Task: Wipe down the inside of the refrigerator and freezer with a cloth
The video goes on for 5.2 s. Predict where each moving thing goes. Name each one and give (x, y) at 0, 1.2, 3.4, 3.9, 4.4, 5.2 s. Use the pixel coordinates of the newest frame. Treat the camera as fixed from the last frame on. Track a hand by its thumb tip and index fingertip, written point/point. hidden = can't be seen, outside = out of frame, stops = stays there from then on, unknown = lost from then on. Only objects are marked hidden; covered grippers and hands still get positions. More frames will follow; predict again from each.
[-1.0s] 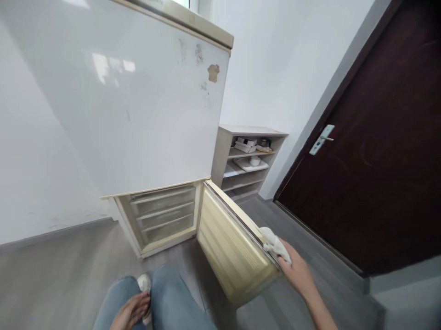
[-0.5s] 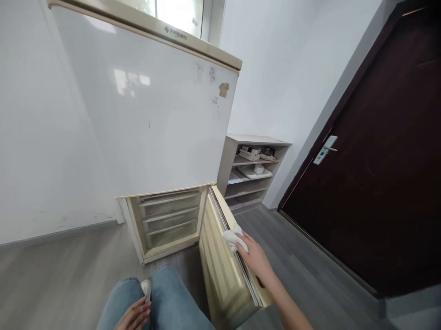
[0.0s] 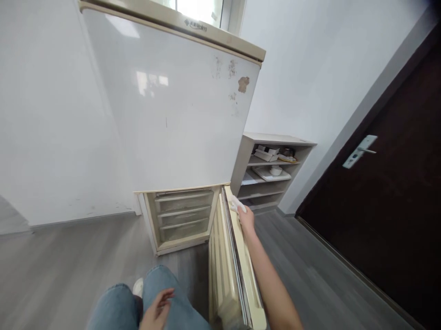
white cleaning cloth: (238, 204) (216, 256) hidden (213, 236) (201, 227) (213, 224)
small white freezer door with cream trim: (233, 270) (195, 252) (182, 219) stops
left hand: (179, 294)/(181, 287) (170, 307)/(168, 270) (143, 207)/(138, 198) (166, 223)/(162, 221) (190, 224)/(195, 222) (213, 205)/(215, 206)
right hand: (238, 208)/(237, 207) (218, 243)/(218, 246) unknown

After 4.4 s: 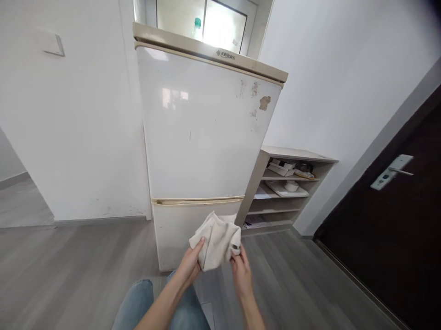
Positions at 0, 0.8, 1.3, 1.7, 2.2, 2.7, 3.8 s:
white cleaning cloth: (216, 241) (228, 239) (226, 242) (231, 249) (233, 253) (227, 250) (229, 257)
left hand: (207, 237)/(210, 235) (231, 220)/(231, 219) (231, 228)/(231, 225) (229, 228)/(225, 226) (219, 225)/(225, 229) (222, 237)/(224, 230) (216, 241)/(221, 238)

